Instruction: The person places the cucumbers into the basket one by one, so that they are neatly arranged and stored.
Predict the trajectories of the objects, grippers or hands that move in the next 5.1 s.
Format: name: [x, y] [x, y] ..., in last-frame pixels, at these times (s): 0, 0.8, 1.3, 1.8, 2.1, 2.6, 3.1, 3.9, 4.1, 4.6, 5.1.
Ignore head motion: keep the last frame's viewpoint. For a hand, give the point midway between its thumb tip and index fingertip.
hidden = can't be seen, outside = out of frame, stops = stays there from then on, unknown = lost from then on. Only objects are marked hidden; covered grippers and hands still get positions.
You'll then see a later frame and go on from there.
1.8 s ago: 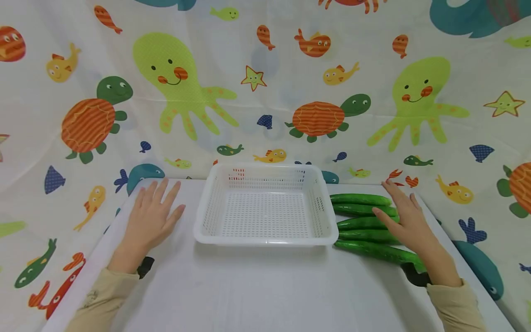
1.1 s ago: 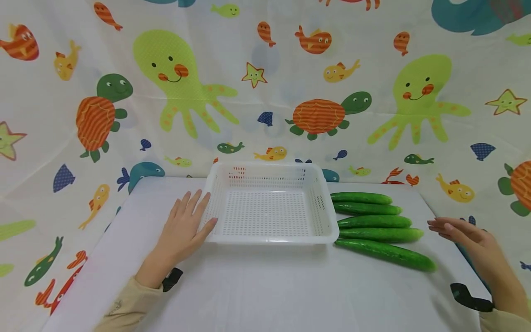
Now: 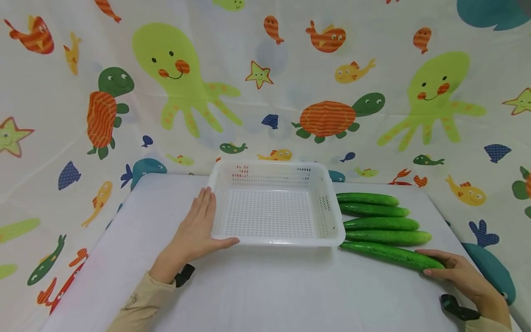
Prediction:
green cucumber: [392, 255] [403, 248] [407, 209] [375, 180] [334, 164] [280, 162] [269, 179] [268, 191] stops
right hand: [417, 263] [432, 253] [446, 217] [411, 186] [368, 167] [307, 162] [290, 178] [287, 186] [287, 188] [289, 188] [291, 175]

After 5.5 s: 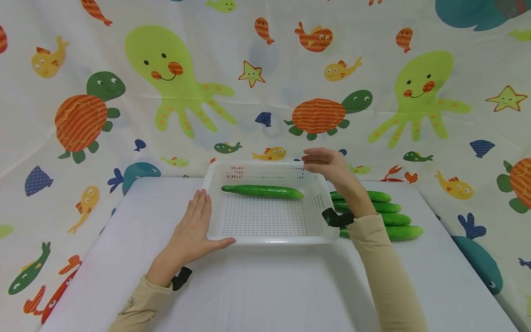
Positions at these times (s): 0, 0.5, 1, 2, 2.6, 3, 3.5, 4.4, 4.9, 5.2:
light green cucumber: [393, 233] [393, 233] [393, 233] [379, 234] [387, 232] [395, 220] [392, 195] [298, 160] [269, 179] [265, 187]
right hand: [301, 159] [382, 166] [421, 202] [400, 234] [411, 234] [429, 225] [426, 203] [325, 158] [292, 174] [288, 181]

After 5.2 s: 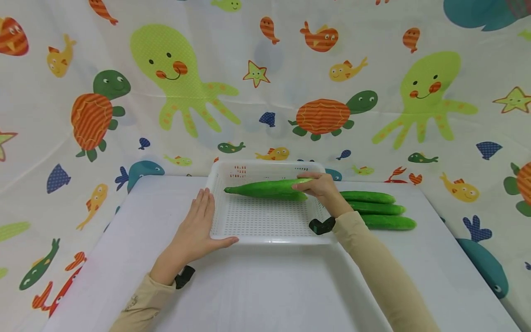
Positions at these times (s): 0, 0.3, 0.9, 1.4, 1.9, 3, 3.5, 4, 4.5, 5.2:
light green cucumber: [269, 188] [266, 195] [265, 203] stops
green cucumber: [382, 222] [382, 222] [382, 222] [382, 222] [382, 222] [382, 222] [380, 217] [379, 218] [380, 217] [387, 199]
right hand: [291, 181] [285, 188] [289, 202] [296, 184] [343, 167] [406, 206] [393, 222] [392, 224] [394, 222] [409, 203]

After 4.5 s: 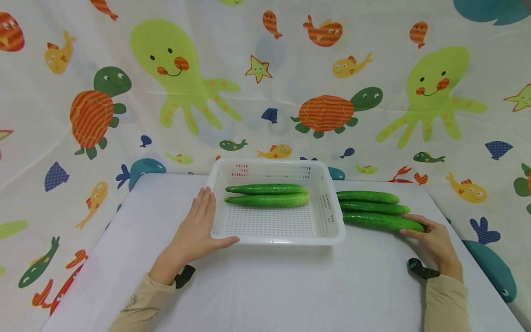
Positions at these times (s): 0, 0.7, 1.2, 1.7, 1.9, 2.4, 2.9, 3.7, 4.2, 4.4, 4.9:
green cucumber: [384, 221] [393, 203] [407, 191] [384, 173] [365, 165] [296, 153] [271, 176] [265, 204] [262, 196] [264, 195] [266, 201]
right hand: [398, 223] [414, 204] [428, 188] [409, 170] [389, 163] [325, 157] [296, 174] [284, 195] stops

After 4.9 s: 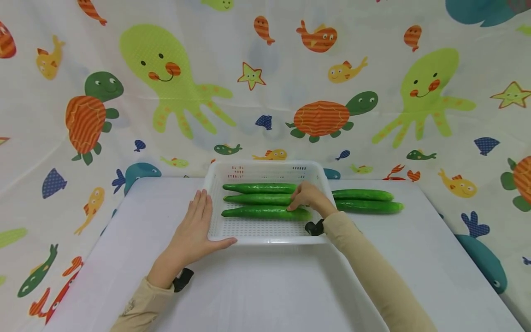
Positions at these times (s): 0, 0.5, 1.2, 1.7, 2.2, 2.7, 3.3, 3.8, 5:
green cucumber: [266, 213] [264, 229] stops
green cucumber: [369, 207] [369, 207] [369, 207] [369, 207] [374, 216] [376, 217] [385, 212] [384, 197] [345, 171]
right hand: [286, 205] [297, 193] [377, 168] [403, 185] [390, 214] [390, 220] [406, 215] [408, 196] [375, 172]

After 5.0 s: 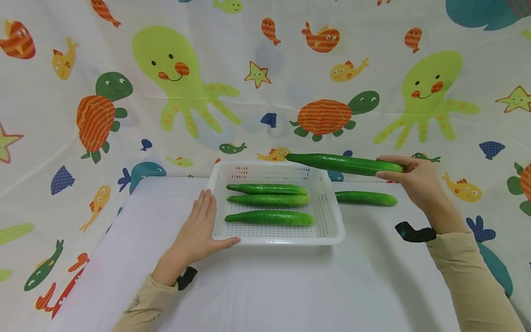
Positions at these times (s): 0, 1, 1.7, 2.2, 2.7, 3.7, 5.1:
green cucumber: [345, 164] [270, 215] [268, 225] [269, 231] [268, 226] stops
right hand: [374, 166] [295, 208] [291, 221] [292, 225] [303, 200] [382, 171] [385, 197]

